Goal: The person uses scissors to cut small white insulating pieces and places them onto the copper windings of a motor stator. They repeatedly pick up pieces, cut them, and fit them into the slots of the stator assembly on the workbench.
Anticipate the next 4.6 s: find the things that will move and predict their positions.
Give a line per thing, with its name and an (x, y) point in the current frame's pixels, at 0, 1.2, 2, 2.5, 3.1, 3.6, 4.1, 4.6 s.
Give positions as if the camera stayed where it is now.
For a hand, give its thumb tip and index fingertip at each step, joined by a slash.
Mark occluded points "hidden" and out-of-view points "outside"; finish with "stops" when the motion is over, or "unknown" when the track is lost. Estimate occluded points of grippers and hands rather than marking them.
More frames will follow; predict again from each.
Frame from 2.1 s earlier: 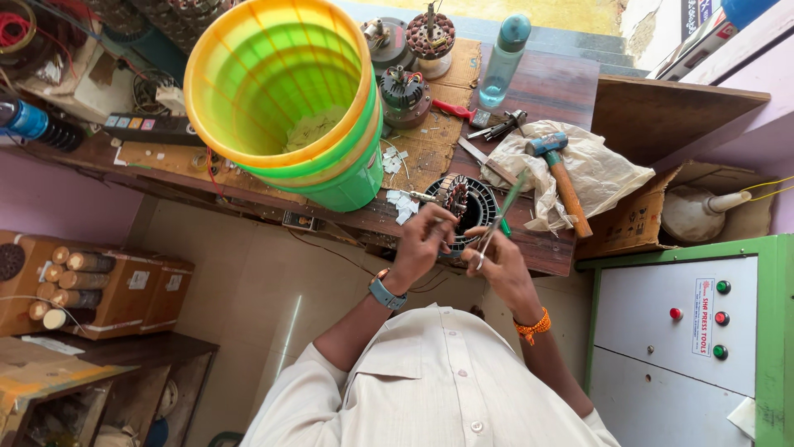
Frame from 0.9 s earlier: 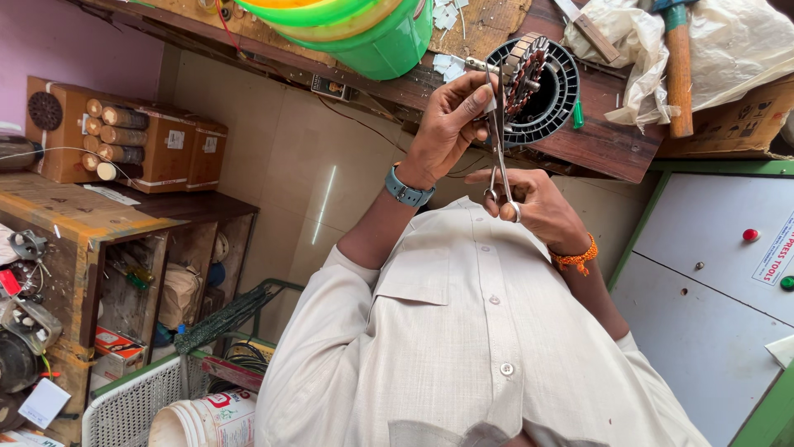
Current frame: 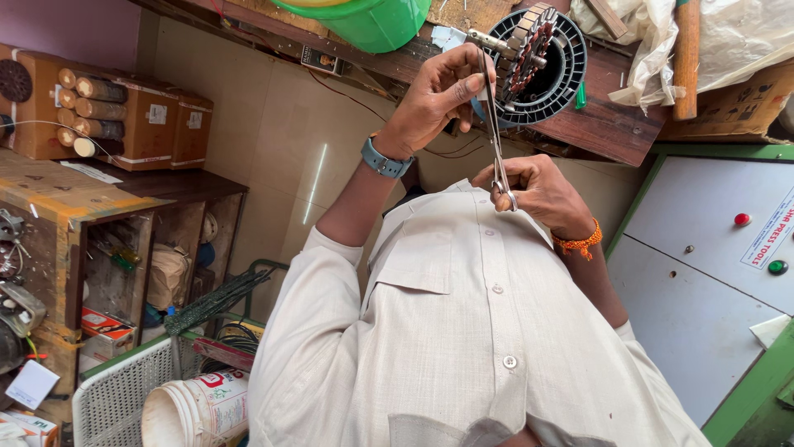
metal scissors: (494, 134) (620, 96) (608, 89) (521, 114) (516, 110) (604, 101) (616, 62) (624, 79)
small white insulating piece: (480, 91) (511, 102) (533, 115) (511, 79) (510, 72) (489, 47) (517, 95) (535, 104)
left hand: (479, 77)/(489, 76) (499, 101)/(506, 95) (527, 111)/(534, 101) (507, 71)/(512, 66) (508, 61)/(513, 55) (479, 44)/(487, 37) (510, 96)/(511, 91) (527, 106)/(528, 95)
right hand: (486, 207)/(478, 187) (536, 128)/(550, 95) (535, 120)/(551, 103) (502, 191)/(486, 152) (502, 189)/(493, 154) (572, 136)/(591, 117) (612, 70)/(627, 58) (538, 108)/(541, 89)

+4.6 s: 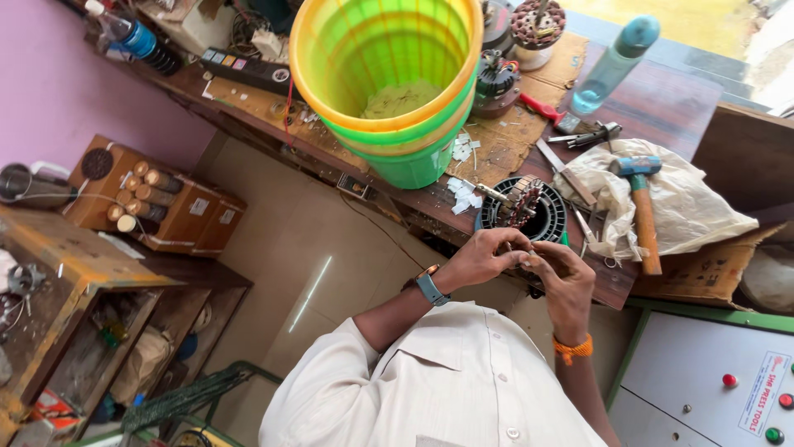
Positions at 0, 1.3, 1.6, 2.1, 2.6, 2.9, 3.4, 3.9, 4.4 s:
small white insulating piece: (530, 253) (519, 240) (521, 244) (518, 268) (524, 266) (537, 260) hidden hidden hidden
left hand: (524, 254)/(525, 247) (514, 239)/(505, 241) (515, 247)/(515, 240) (519, 274)/(503, 264) (527, 267)/(518, 264) (522, 254)/(525, 248) (513, 234)/(507, 209) (513, 230)/(510, 199) (521, 221)/(516, 189)
right hand: (532, 257)/(534, 243) (522, 241)/(529, 236) (526, 243)/(529, 241) (520, 268)/(525, 266) (526, 269)/(535, 267) (541, 268)/(542, 269) (525, 214)/(527, 215) (522, 211)/(530, 212) (530, 200)/(535, 196)

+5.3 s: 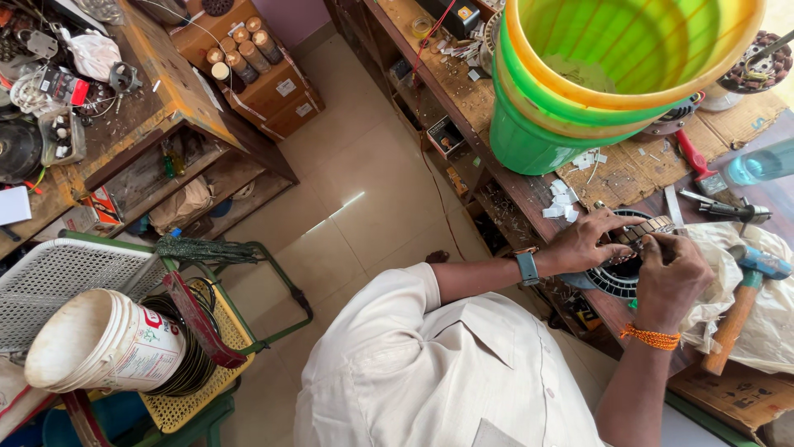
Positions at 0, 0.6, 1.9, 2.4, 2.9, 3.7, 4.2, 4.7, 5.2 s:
metal scissors: (664, 308) (664, 308) (664, 308) (664, 308) (664, 308) (637, 336) (679, 322) (665, 310) (675, 320)
small white insulating piece: hidden hidden hidden hidden (571, 194) (563, 226) (598, 286) (607, 293) (618, 299)
left hand: (629, 254)/(644, 217) (631, 253)/(640, 220) (554, 171)/(587, 146) (579, 180)/(582, 173) (580, 197)/(576, 194) (561, 226)/(566, 220) (591, 284)/(603, 278) (604, 295)/(609, 284) (612, 304)/(619, 295)
right hand: (648, 242)/(652, 240) (645, 237)/(653, 235) (663, 347)/(666, 346) (687, 378)/(681, 378) (673, 349)/(671, 354) (618, 353)/(662, 360) (638, 319)/(645, 300) (614, 303)/(624, 296) (621, 304)/(640, 303)

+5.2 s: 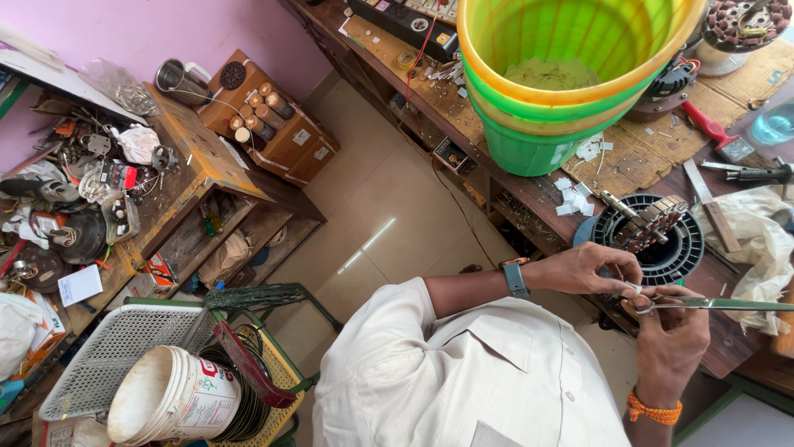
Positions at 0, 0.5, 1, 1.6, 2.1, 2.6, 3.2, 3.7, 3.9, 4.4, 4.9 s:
metal scissors: (703, 303) (719, 303) (719, 282) (627, 295) (622, 284) (616, 283) (604, 282) (663, 322) (743, 299) (703, 271) (696, 283)
small white insulating piece: (634, 289) (644, 273) (655, 255) (647, 250) (635, 241) (628, 237) (613, 240) (626, 232) (639, 272) hidden hidden
left hand: (629, 296)/(637, 285) (645, 302)/(667, 298) (654, 256)/(678, 242) (647, 246)/(669, 240) (633, 233)/(651, 234) (626, 230)/(642, 231) (609, 233)/(623, 236) (622, 228)/(632, 230) (638, 273)/(654, 265) (629, 291)/(647, 271) (636, 281)/(642, 274)
right hand: (637, 294)/(658, 290) (655, 292)/(674, 290) (654, 281)/(670, 266) (622, 361)/(585, 311) (596, 340)/(583, 307) (603, 343)/(581, 301) (582, 340)/(577, 307) (635, 322)/(627, 306) (678, 296)/(680, 269) (637, 290)/(647, 272) (635, 284)/(652, 277)

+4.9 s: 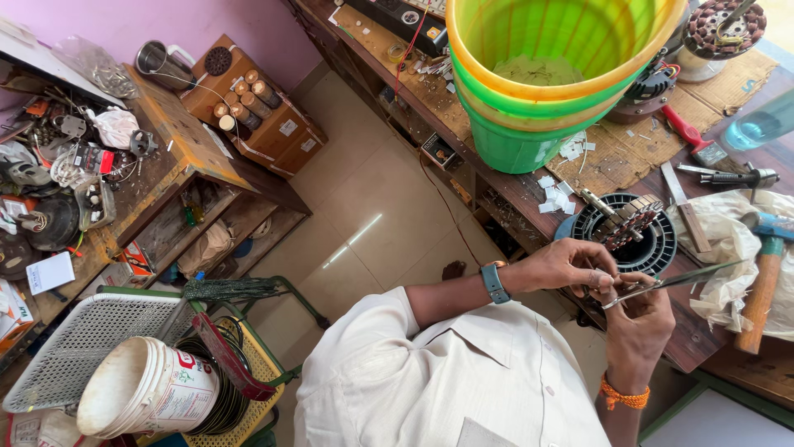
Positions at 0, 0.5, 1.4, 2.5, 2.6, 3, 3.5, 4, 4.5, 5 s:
metal scissors: (664, 283) (683, 283) (589, 278) (581, 281) (578, 278) (582, 285) (690, 341) (695, 339) (626, 306) (607, 292)
small white insulating piece: hidden hidden (593, 238) (590, 243) (586, 240) (588, 240) (612, 288) (618, 305) (623, 276) (615, 258)
left hand: (606, 280)/(613, 273) (605, 282)/(618, 280) (599, 228)/(616, 220) (589, 234)/(602, 236) (586, 231)/(595, 236) (584, 233)/(594, 231) (601, 282)/(611, 281) (619, 308)/(632, 303) (622, 270)/(632, 267) (617, 253)/(624, 249)
right hand: (605, 283)/(622, 276) (607, 280)/(620, 275) (558, 327)/(544, 286) (541, 334)/(540, 301) (540, 333)/(541, 303) (554, 330)/(552, 319) (616, 293)/(643, 293) (615, 311)/(635, 313) (577, 318)/(588, 295) (556, 343)/(557, 307)

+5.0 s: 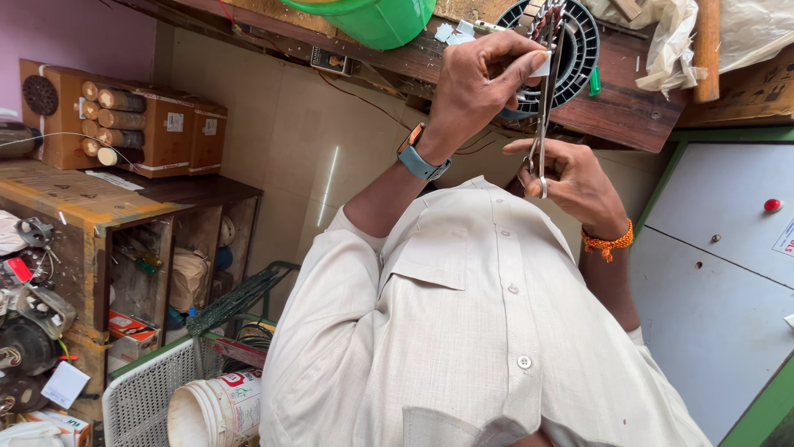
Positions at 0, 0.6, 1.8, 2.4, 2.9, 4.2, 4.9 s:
metal scissors: (545, 109) (540, 106) (638, 82) stops
small white insulating piece: (540, 65) (532, 60) (548, 92) (533, 90) (524, 90) (523, 72) (543, 113)
left hand: (539, 58)/(545, 47) (530, 50)/(536, 46) (543, 89)/(541, 83) (530, 91)/(531, 81) (523, 92)/(523, 75) (522, 76)/(514, 78) (538, 126)/(534, 117)
right hand: (518, 193)/(508, 153) (516, 186)/(515, 157) (569, 83)/(556, 67) (532, 100)/(533, 94) (528, 101)/(529, 94) (530, 76)/(536, 71) (546, 115)/(551, 115)

